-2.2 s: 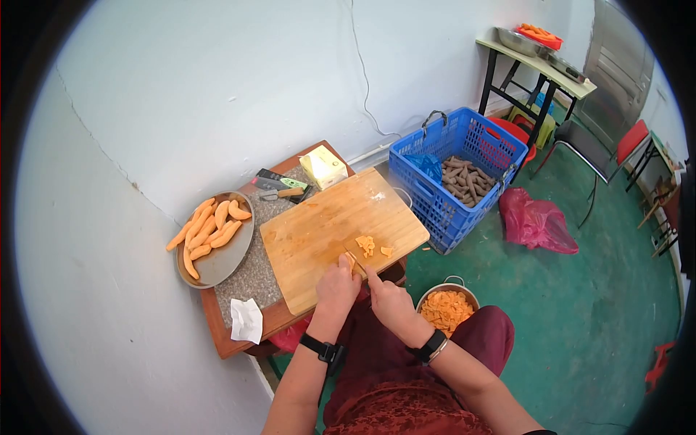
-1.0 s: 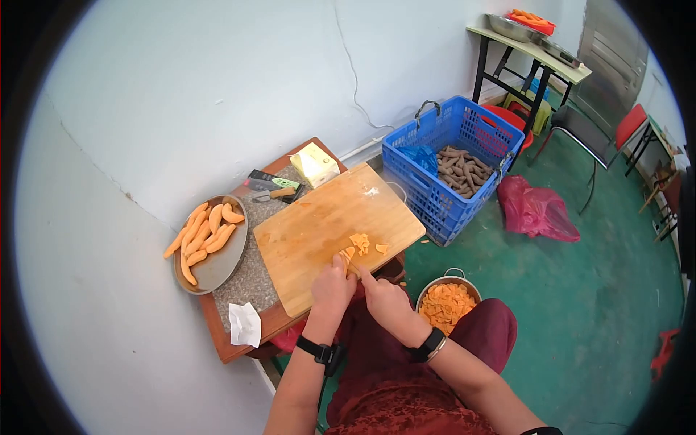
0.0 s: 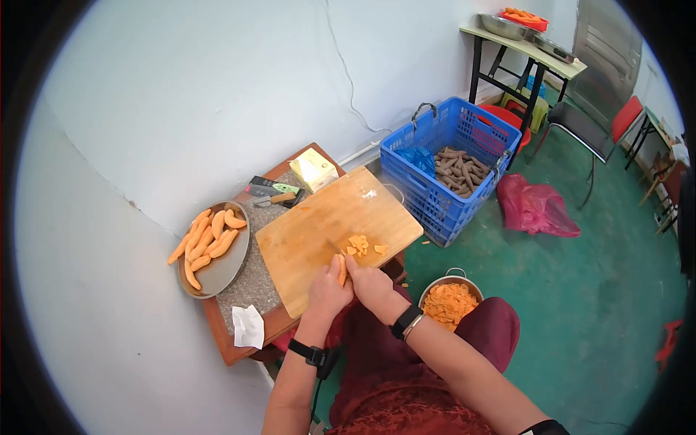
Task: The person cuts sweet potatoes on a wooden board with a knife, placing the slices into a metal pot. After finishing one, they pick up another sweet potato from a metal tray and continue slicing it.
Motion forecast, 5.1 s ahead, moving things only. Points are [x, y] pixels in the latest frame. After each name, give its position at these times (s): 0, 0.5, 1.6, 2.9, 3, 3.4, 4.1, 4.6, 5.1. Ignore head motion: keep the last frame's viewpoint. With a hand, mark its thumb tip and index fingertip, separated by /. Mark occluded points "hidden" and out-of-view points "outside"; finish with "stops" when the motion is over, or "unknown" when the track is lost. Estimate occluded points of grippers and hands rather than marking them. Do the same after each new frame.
kitchen knife: [340, 251] [351, 253] [351, 268] [346, 259] stops
right hand: [356, 276]/[353, 260] [367, 275]/[367, 264] [369, 287]/[372, 290] [360, 281]/[365, 281] [360, 279]/[366, 279] [357, 281]/[366, 283] [362, 281]/[365, 282] [359, 278]/[368, 281] [356, 279]/[366, 282]

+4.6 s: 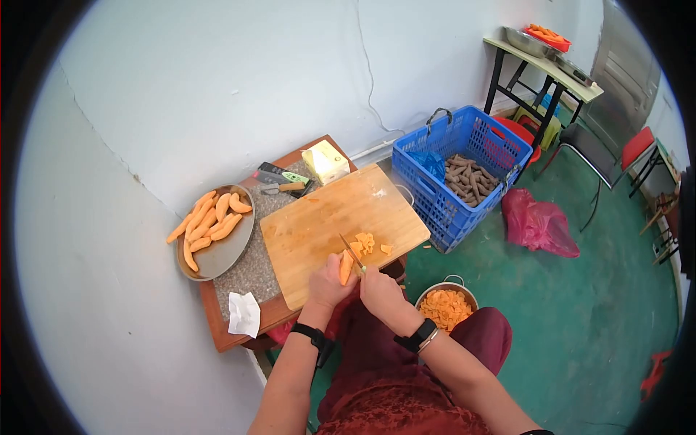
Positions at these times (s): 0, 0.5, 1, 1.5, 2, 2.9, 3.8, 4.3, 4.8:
kitchen knife: [352, 253] [351, 255] [352, 257] [350, 257] [361, 252] [355, 261] [362, 257] [354, 263] [358, 268]

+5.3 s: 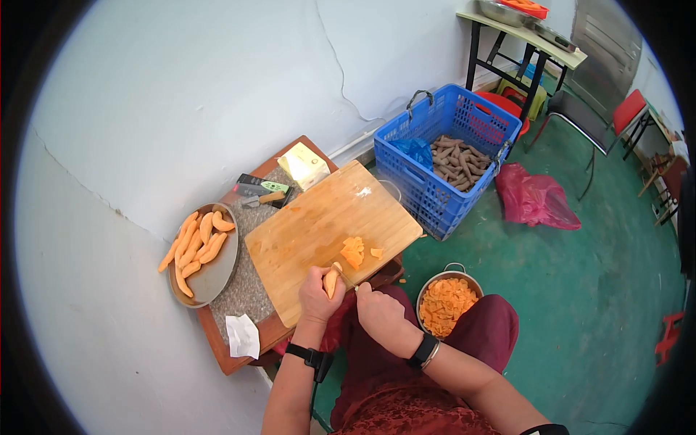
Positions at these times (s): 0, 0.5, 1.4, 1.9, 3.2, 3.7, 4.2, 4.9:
kitchen knife: [348, 277] [342, 272] [344, 273] [349, 276] [341, 270] [343, 266] [343, 270] [346, 263]
right hand: [366, 296]/[369, 300] [357, 291]/[361, 291] [357, 291]/[367, 294] [361, 294]/[372, 299] [355, 288]/[360, 289] [354, 285]/[364, 289] [354, 290]/[364, 293] [354, 280]/[362, 285]

